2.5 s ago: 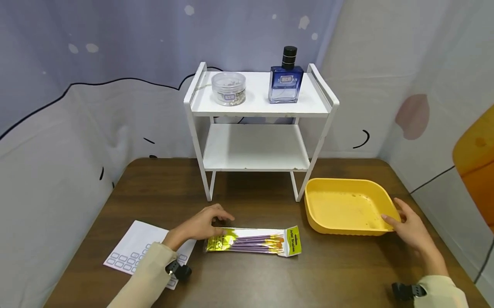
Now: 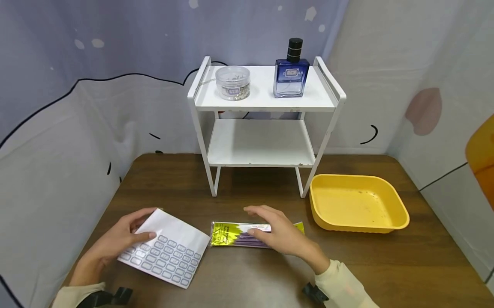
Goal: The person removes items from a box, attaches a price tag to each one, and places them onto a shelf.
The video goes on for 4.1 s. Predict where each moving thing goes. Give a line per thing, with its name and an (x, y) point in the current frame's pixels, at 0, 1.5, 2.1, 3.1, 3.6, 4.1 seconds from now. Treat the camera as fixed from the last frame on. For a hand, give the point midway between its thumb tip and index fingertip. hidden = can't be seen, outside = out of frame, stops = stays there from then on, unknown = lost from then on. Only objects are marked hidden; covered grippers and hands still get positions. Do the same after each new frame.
white sheet of price labels: (164, 246) (250, 222) (252, 215) (256, 210) stops
left hand: (160, 221) (217, 213) (232, 215) (246, 214) stops
right hand: (243, 219) (267, 207) (257, 212) (252, 219) stops

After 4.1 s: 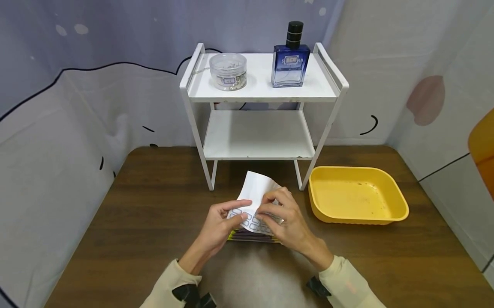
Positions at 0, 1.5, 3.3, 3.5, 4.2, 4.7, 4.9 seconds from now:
white sheet of price labels: (255, 204) (253, 210) (166, 224) stops
small blue-bordered price label: hidden (263, 214) (277, 215) (276, 216) (268, 220) (261, 225) (259, 226)
left hand: (247, 209) (242, 208) (132, 227) (134, 221) (235, 245) (237, 248) (238, 250)
right hand: (254, 214) (257, 214) (270, 216) (269, 217) (264, 221) (256, 223) (257, 224)

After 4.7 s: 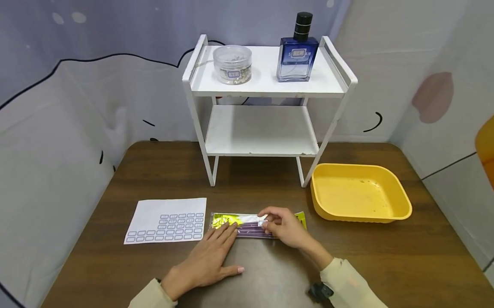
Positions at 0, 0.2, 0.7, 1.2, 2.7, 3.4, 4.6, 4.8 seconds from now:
left hand: (238, 245) (239, 247) (240, 248) (237, 240) (233, 229) (233, 230) (242, 224) (242, 223)
right hand: (258, 220) (258, 222) (256, 222) (256, 226) (255, 225) (256, 224) (321, 149) (329, 138)

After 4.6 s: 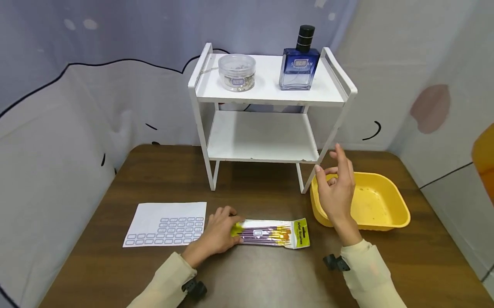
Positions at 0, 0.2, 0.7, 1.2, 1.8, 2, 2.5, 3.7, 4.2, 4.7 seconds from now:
pack of purple paintbrushes: (262, 233) (262, 233) (262, 234) (263, 235) (264, 231) (265, 225) (266, 188) (273, 149) (274, 151) hidden
small blue-bordered price label: (258, 233) (258, 233) (258, 235) (258, 236) (259, 234) (259, 226) (260, 190) (266, 149) (266, 149) hidden
left hand: (242, 228) (242, 228) (242, 233) (243, 233) (244, 230) (244, 223) (247, 186) (252, 146) (252, 147) unknown
right hand: (322, 156) (329, 145) (328, 138) stops

